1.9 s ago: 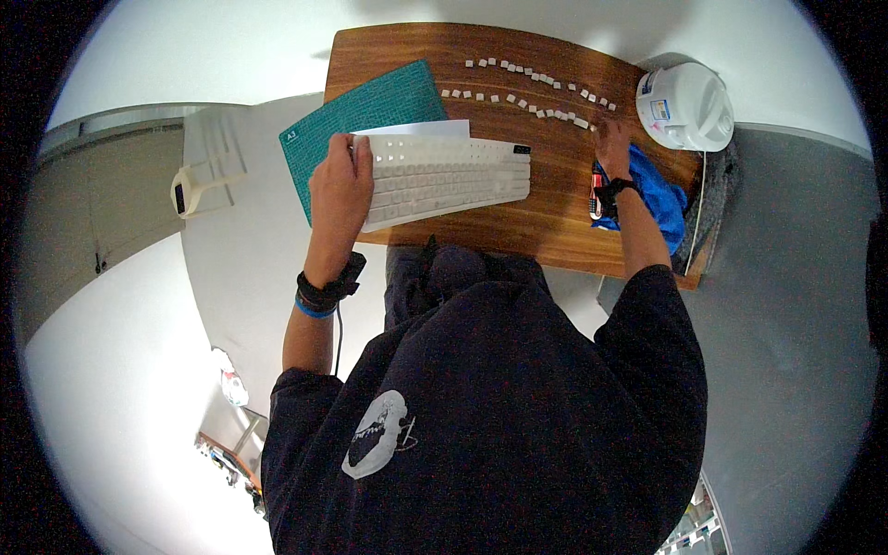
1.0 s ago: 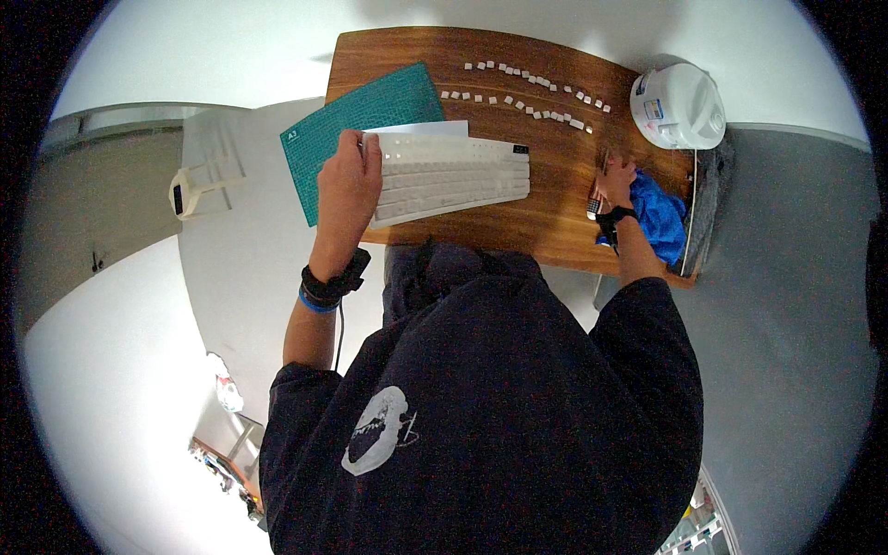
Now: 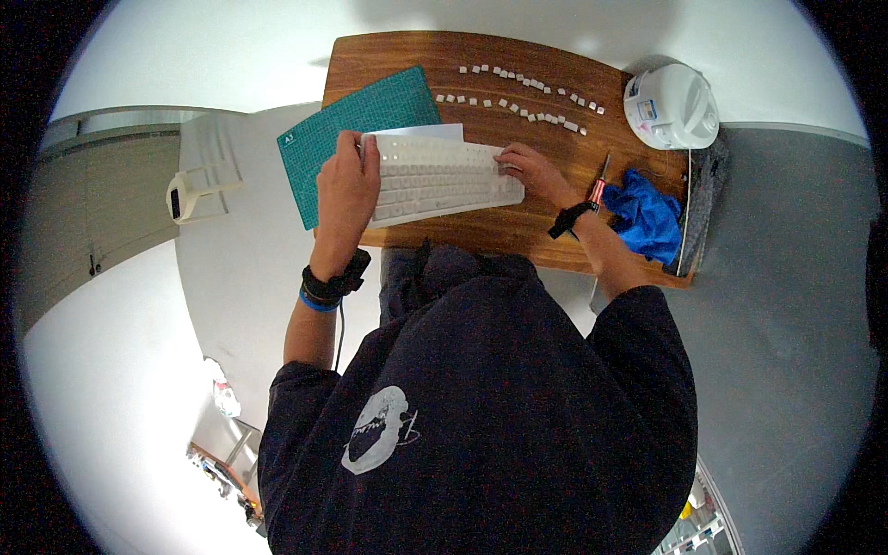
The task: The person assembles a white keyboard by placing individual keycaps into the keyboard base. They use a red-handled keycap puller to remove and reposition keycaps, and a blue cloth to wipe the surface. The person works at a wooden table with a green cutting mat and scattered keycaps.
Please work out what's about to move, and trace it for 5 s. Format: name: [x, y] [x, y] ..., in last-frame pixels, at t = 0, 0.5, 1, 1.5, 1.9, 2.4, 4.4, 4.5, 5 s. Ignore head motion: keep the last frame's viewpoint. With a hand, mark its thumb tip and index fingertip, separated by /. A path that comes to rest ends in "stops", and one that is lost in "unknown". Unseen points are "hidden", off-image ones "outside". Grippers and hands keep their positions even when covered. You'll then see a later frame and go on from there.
white keycap: hidden [502, 167] [595, 138] [590, 134] stops
right hand: [507, 175]/[498, 159] [502, 171]/[506, 162] [591, 138]/[596, 136] [586, 138]/[588, 126] [584, 136]/[587, 130] [593, 142]/[595, 130] [542, 155]/[545, 148] [578, 141]/[584, 136] [597, 142]/[597, 134]

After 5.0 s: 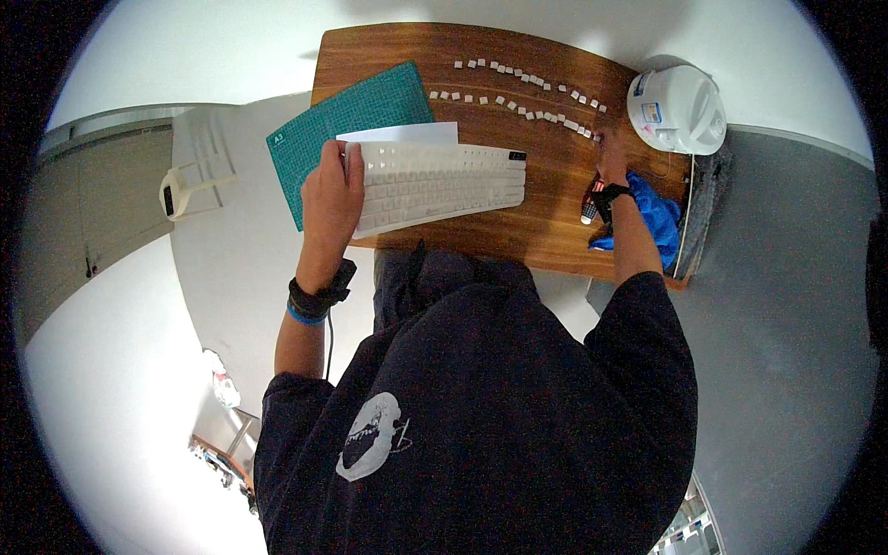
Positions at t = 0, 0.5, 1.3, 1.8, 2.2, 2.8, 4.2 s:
white keycap: hidden hidden hidden [516, 168] [603, 140] stops
right hand: [598, 141]/[599, 133] [594, 143]/[595, 128] [521, 174]/[507, 161] [516, 171]/[517, 164] [599, 139]/[609, 136] [606, 145]/[608, 133] [523, 176]/[515, 168]

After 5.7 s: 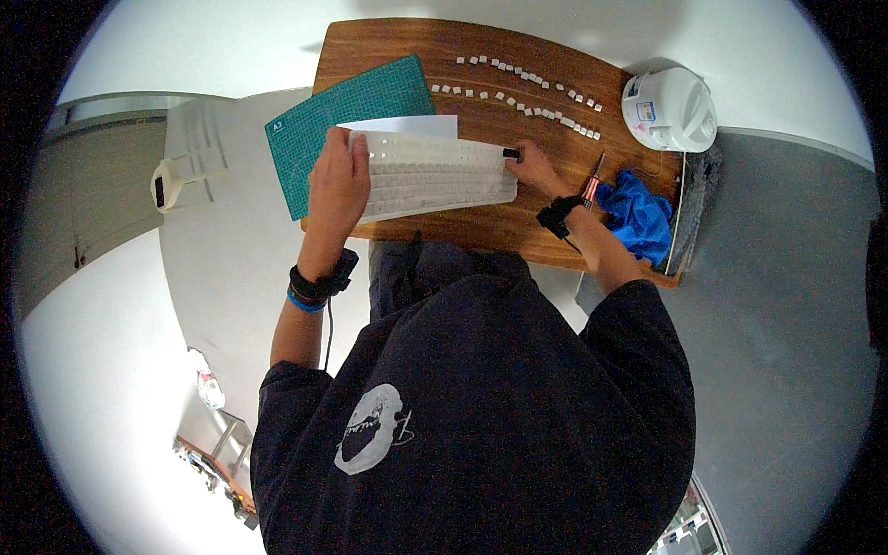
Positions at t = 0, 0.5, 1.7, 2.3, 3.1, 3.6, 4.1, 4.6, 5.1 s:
white keyboard: [427, 172] [422, 165] [420, 164] [418, 164] [414, 163] [405, 158] [397, 175] [409, 167] [426, 166]
left hand: [367, 140]/[351, 138] [369, 142]/[353, 137] [353, 136]/[339, 132] [354, 137]/[339, 133] [339, 141]/[329, 138] [327, 148]/[316, 135] [453, 151]/[448, 134] [457, 140]/[456, 128] [466, 116]/[463, 102]
right hand: [506, 163]/[517, 143] [504, 155]/[508, 142] [510, 147]/[491, 139] [508, 145]/[498, 142] [503, 146]/[504, 134] [502, 154]/[497, 147] [483, 140]/[475, 130] [491, 132]/[498, 118] [479, 116]/[481, 96]

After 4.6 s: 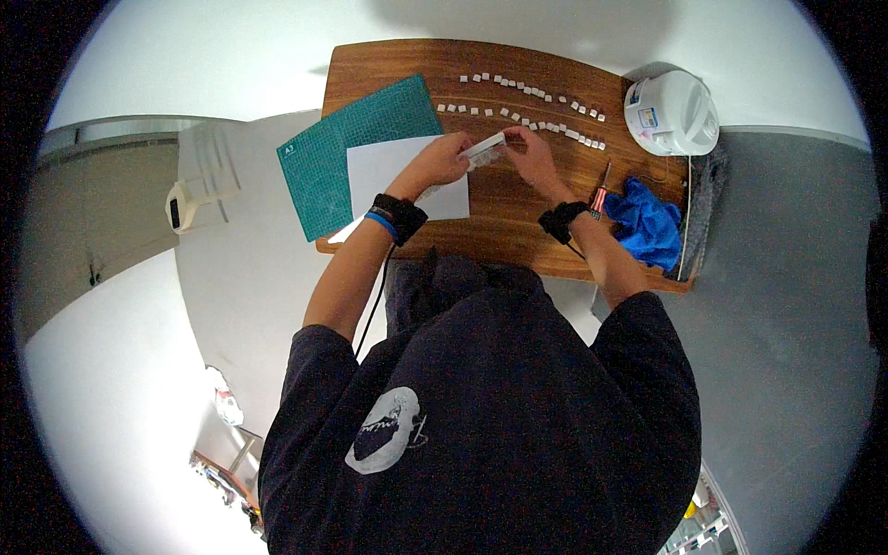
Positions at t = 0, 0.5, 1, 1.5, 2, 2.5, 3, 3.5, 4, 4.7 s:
white keyboard: [423, 185] [439, 183] [436, 178] [437, 179] [443, 182] [437, 185] [429, 187] [431, 186] [437, 178] [434, 153]
red-handled screwdriver-like keycap puller: [601, 193] [601, 193] [601, 193] [601, 193] [601, 193] [601, 193] [601, 193] [601, 193] [604, 192] [551, 147]
left hand: [468, 156]/[466, 145] [476, 133]/[471, 119] [457, 118]/[444, 123] [459, 117]/[449, 124] [464, 123]/[456, 128] [463, 137]/[455, 138] [458, 133]/[455, 141] [458, 138]/[455, 137] [455, 146]/[456, 123] [385, 156]/[407, 151]
right hand: [500, 147]/[506, 134] [488, 133]/[488, 113] [471, 141]/[483, 114] [462, 138]/[480, 113] [465, 141]/[476, 104] [467, 153]/[474, 120] [467, 154]/[463, 140] [468, 155]/[459, 149] [596, 176]/[613, 177] [556, 158]/[553, 135]

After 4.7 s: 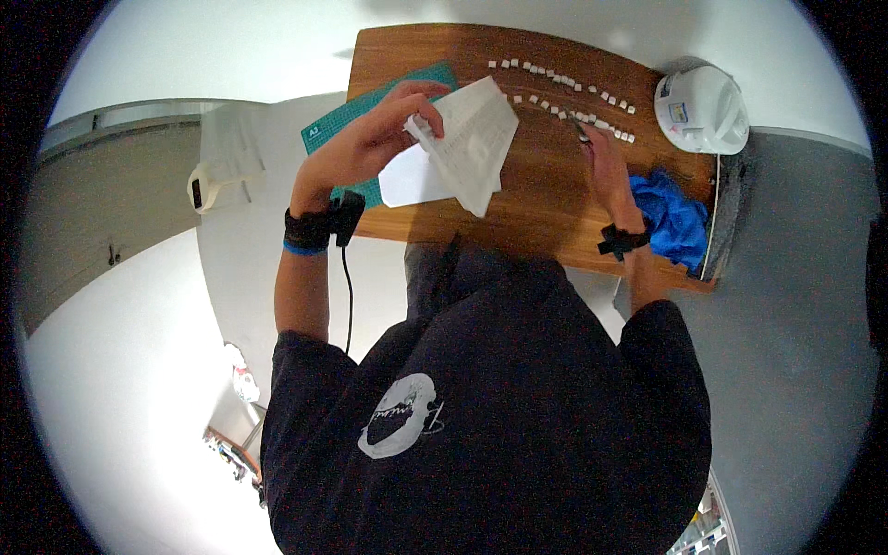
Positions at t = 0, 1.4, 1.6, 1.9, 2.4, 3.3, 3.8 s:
white keyboard: [469, 140] [449, 153] [449, 153] [449, 154] [450, 148] [463, 148] [466, 160]
red-handled screwdriver-like keycap puller: [584, 139] [483, 133] [480, 133] [484, 137] [575, 177] [582, 177] [591, 176]
left hand: [419, 141]/[442, 136] [390, 155]/[406, 150] [394, 153]/[413, 147] [395, 154]/[415, 148] [398, 149]/[405, 134] [415, 154]/[428, 140] [436, 156]/[433, 82]
right hand: [588, 150]/[586, 127] [511, 150]/[478, 132] [510, 149]/[478, 132] [509, 152]/[480, 134] [578, 182]/[577, 163] [530, 157]/[531, 135] [460, 150]/[437, 115]

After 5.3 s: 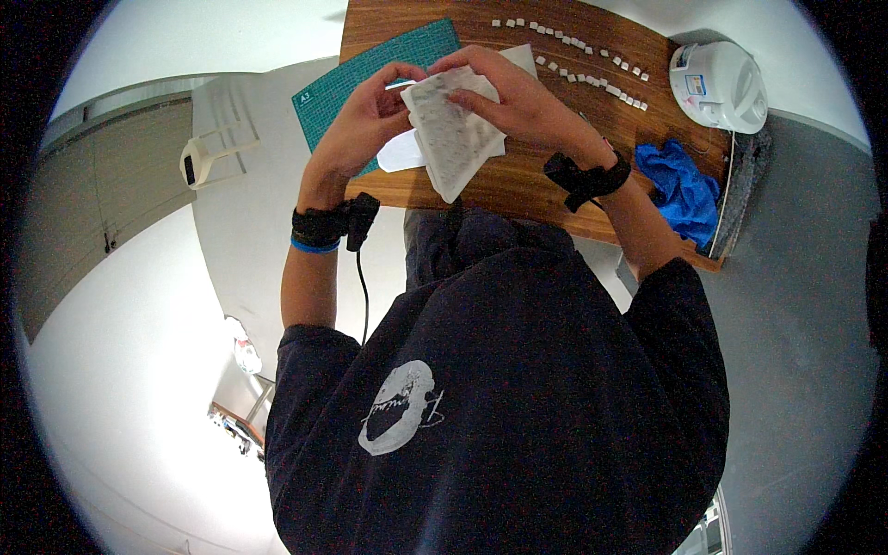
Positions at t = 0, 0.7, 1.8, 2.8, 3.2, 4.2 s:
white keyboard: [466, 119] [465, 109] [461, 97] [463, 95] [464, 95] [482, 82]
red-handled screwdriver-like keycap puller: hidden hidden [502, 104] [467, 94] [456, 99] [458, 121]
left hand: [428, 111]/[429, 77] [422, 101]/[426, 76] [406, 86]/[411, 68] [413, 93]/[424, 84] [415, 99]/[422, 86] [397, 105]/[411, 99]
right hand: [454, 97]/[444, 70] [517, 83]/[519, 62] [509, 116]/[500, 94] [470, 102]/[475, 93] [456, 104]/[464, 96] [468, 131]/[451, 115]

